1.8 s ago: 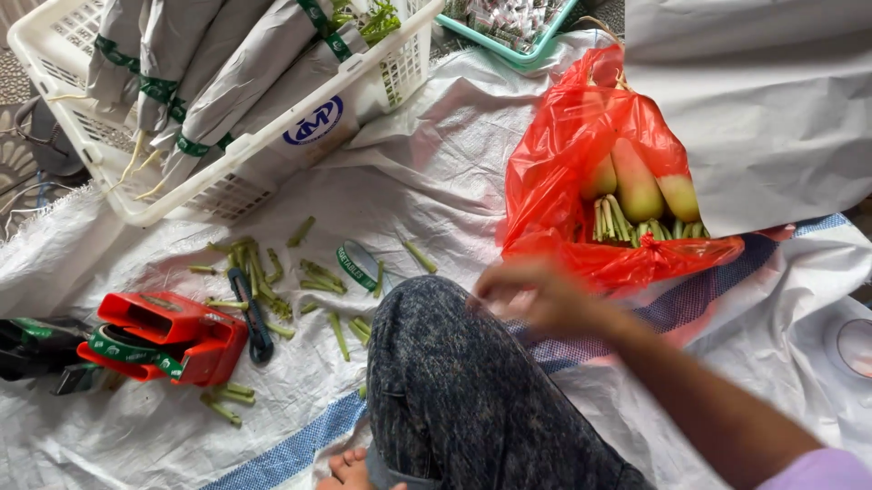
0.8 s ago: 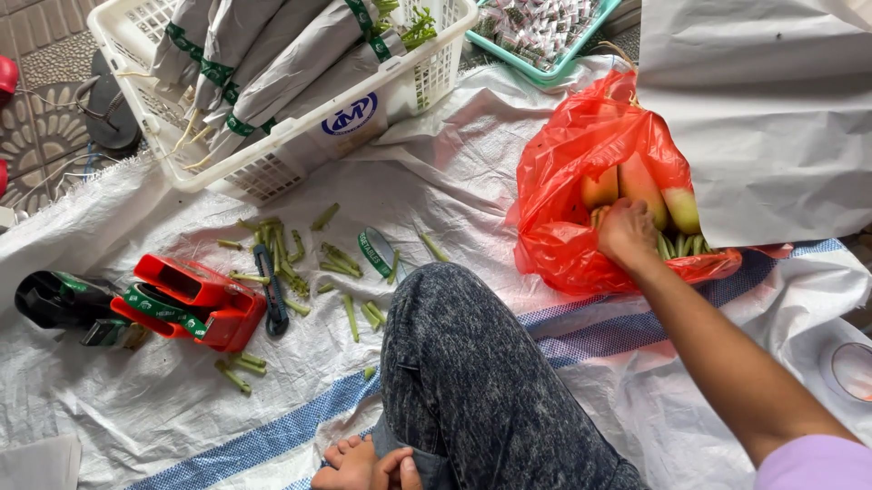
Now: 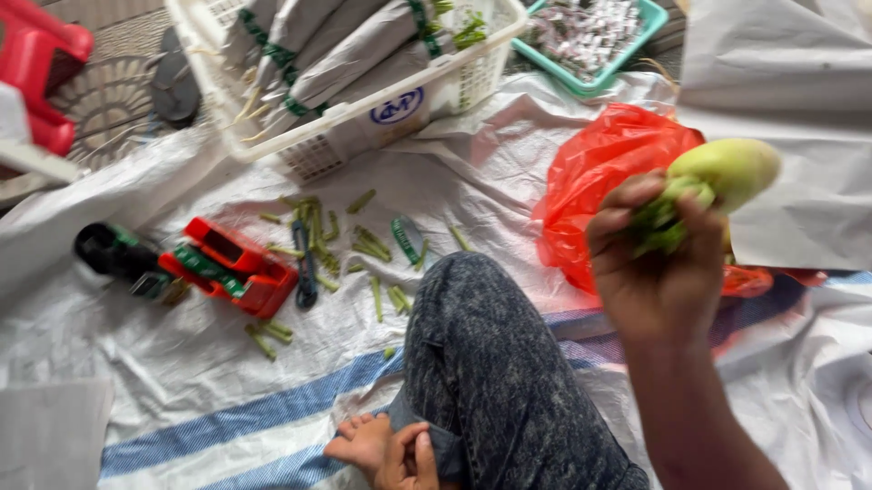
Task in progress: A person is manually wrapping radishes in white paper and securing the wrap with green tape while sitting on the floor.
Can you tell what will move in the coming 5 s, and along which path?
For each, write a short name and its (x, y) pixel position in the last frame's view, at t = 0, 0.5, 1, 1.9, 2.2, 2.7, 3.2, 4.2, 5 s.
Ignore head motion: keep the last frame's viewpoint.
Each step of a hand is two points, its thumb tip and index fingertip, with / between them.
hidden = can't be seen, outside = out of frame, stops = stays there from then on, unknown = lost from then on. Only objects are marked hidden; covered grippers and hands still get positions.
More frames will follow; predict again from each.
white radish with green stalks: (715, 177) hidden outside outside outside outside outside outside outside
left hand: (428, 443)/(428, 437) outside outside outside/(243, 487) outside/(300, 481) (258, 489)/(303, 485) outside outside/(248, 459) outside/(246, 479)
right hand: (677, 206)/(670, 179) outside outside (229, 477)/(236, 466) (202, 452)/(200, 437) (211, 372)/(220, 355) (236, 326)/(231, 334) (230, 355)/(224, 380) outside/(241, 487)

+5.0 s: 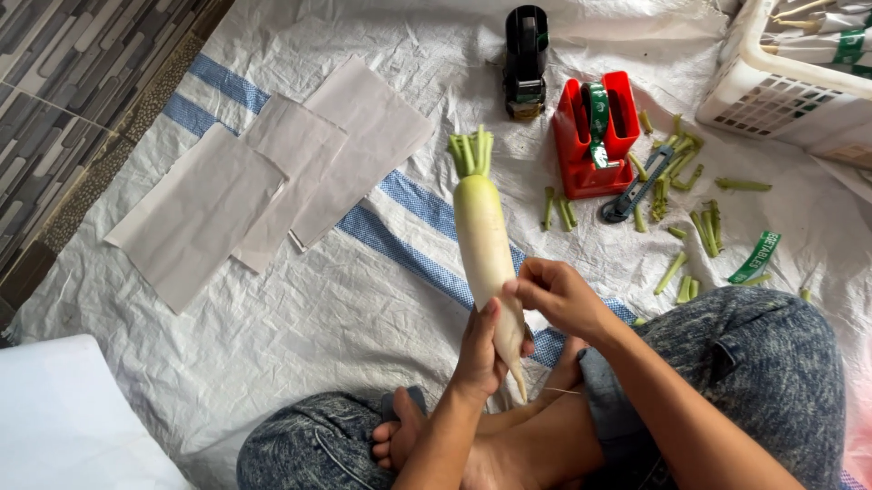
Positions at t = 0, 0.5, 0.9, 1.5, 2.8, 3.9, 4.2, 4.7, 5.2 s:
white radish with green stalks: (488, 259) (476, 260) (507, 266) (511, 270) (581, 245) (570, 246) (574, 253) (513, 269) (479, 250)
white paper sheet: (292, 174) (292, 174) (292, 174) (292, 174) (295, 163) (443, 235) (473, 250) (463, 237) (471, 229)
left hand: (490, 294)/(509, 293) (478, 291)/(505, 294) (510, 308)/(522, 301) (508, 303)/(524, 308) (306, 229)/(285, 219) (435, 298)/(445, 289) (476, 315)/(474, 292) (405, 307)/(403, 303) (475, 291)/(448, 258)
right hand: (508, 279)/(519, 298) (534, 280)/(528, 273) (544, 245)/(543, 243) (510, 262)/(501, 271) (591, 227)/(570, 198) (599, 238)/(544, 229) (613, 234)/(549, 237) (524, 273)/(524, 262) (524, 284)/(520, 284)

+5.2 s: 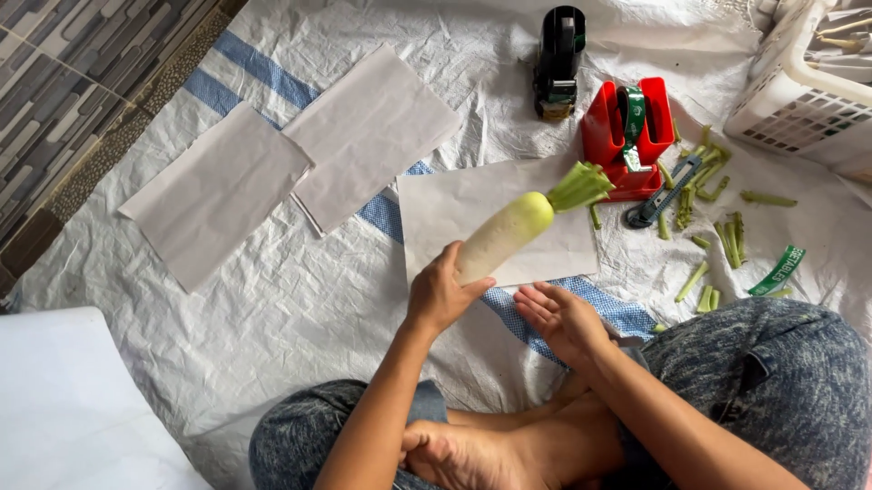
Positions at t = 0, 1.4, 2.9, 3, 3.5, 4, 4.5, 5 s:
white radish with green stalks: (500, 240) (507, 249) (494, 249) (493, 249) (485, 245) (475, 243) (472, 229) (469, 222)
white paper sheet: (493, 218) (454, 242) (443, 247) (442, 248) (441, 249) (436, 245) (436, 238) (437, 234)
left hand: (493, 281)/(467, 246) (493, 290)/(471, 248) (463, 285)/(458, 281) (462, 283)/(458, 279) (464, 269)/(462, 275) (450, 251)/(449, 254) (449, 250)/(444, 231) (446, 239)/(437, 222)
right hand: (543, 277)/(537, 278) (510, 283)/(512, 293) (500, 297)/(485, 269) (499, 299)/(484, 263) (488, 279)/(472, 247) (477, 268)/(457, 234) (461, 248)/(452, 229) (462, 253)/(446, 212)

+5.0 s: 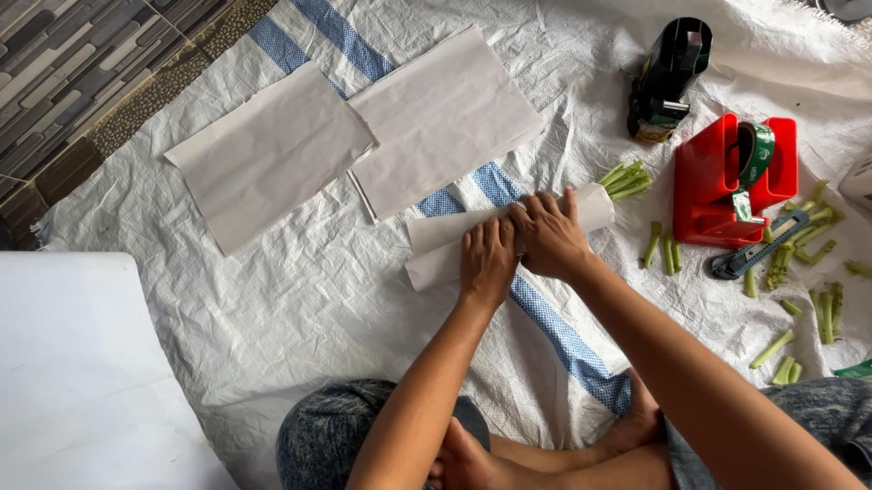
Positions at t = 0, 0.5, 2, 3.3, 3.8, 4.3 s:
white radish with green stalks: (540, 226) (583, 233) (793, 334) (679, 274) (770, 363) (798, 385)
white paper sheet: (504, 234) (569, 246) (762, 337) (671, 284) (757, 372) (781, 391)
left hand: (512, 241)/(506, 221) (575, 275)/(539, 252) (645, 319)/(648, 302) (665, 312)/(638, 261) (740, 394)/(721, 323) (736, 439)/(748, 335)
right hand: (525, 258)/(516, 210) (598, 219)/(585, 222) outside (678, 391)/(798, 298) (862, 352)/(829, 323) outside

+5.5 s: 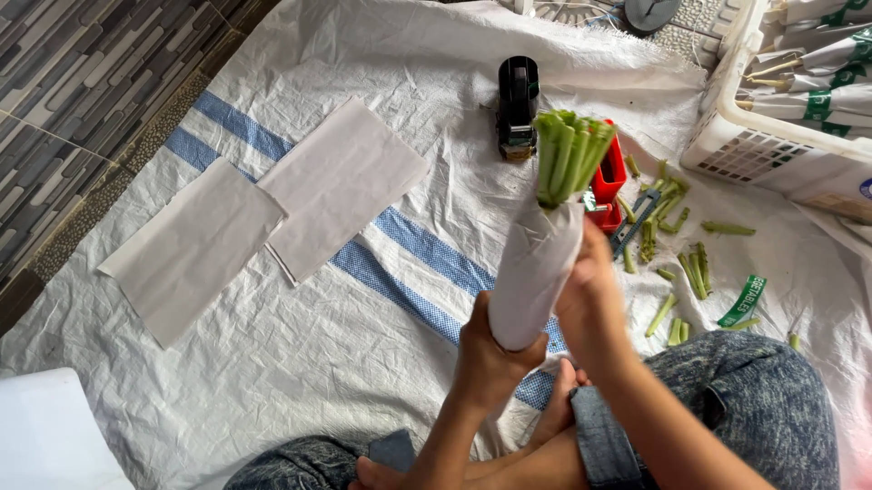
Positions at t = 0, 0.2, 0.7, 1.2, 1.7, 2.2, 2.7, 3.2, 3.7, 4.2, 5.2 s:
white radish with green stalks: (534, 272) (535, 267) (572, 269) (591, 278) (587, 263) (532, 308) (522, 333) (665, 201) (636, 205) (669, 243) (812, 274)
white paper sheet: (529, 286) (528, 281) (562, 300) (585, 298) (580, 281) (536, 329) (529, 353) (664, 235) (646, 230) (685, 276) (829, 279)
green printed tape strip: (588, 167) (588, 167) (588, 167) (588, 167) (588, 167) (588, 167) (588, 167) (588, 167) (595, 191) (603, 196) (606, 187)
left hand: (550, 345)/(514, 304) (527, 329)/(494, 297) (522, 380)/(532, 322) (576, 409)/(582, 388) (559, 342)/(543, 329) (509, 322)/(525, 219) (500, 288)/(517, 239) (589, 238)/(604, 232) (602, 235)/(613, 225) (598, 226)/(605, 233) (584, 246)/(590, 239)
right hand: (567, 277)/(559, 218) (493, 323)/(486, 289) (576, 315)/(530, 266) (597, 328)/(537, 281) (560, 321)/(539, 262) (525, 387)/(500, 335) (557, 384)/(491, 352) (638, 211)/(626, 201) (612, 199)/(616, 203) (665, 229)/(645, 230) (839, 330)/(831, 267)

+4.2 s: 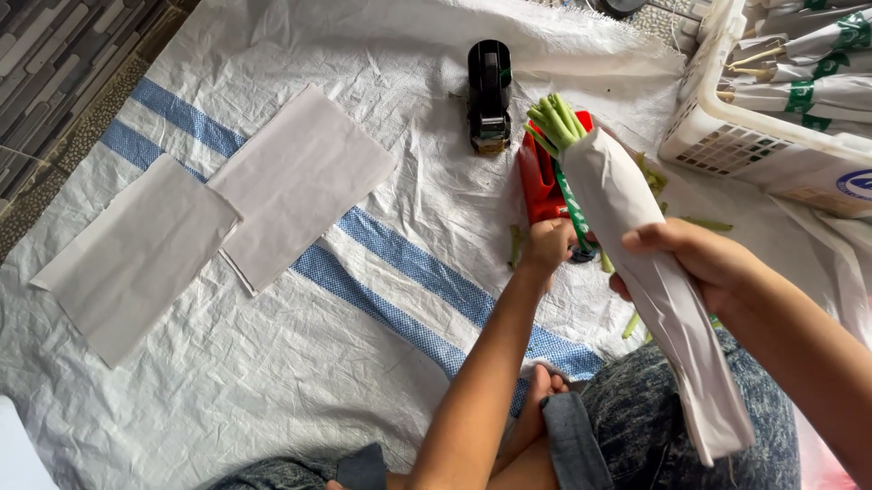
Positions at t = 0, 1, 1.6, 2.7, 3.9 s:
white radish with green stalks: (640, 252) (781, 280) (635, 266) (626, 252) (640, 285)
white paper sheet: (657, 286) (797, 285) (664, 267) (651, 255) (668, 287)
green printed tape strip: (572, 207) (574, 206) (569, 207) (565, 221) (575, 232)
left hand: (569, 230)/(576, 237) (554, 256)/(560, 247) (553, 267)/(561, 261) (552, 292)/(550, 284) (488, 264)/(492, 261)
right hand: (636, 239)/(616, 236) (806, 337)/(799, 273) (639, 295)/(621, 246) (625, 282)/(611, 235) (651, 311)/(623, 269)

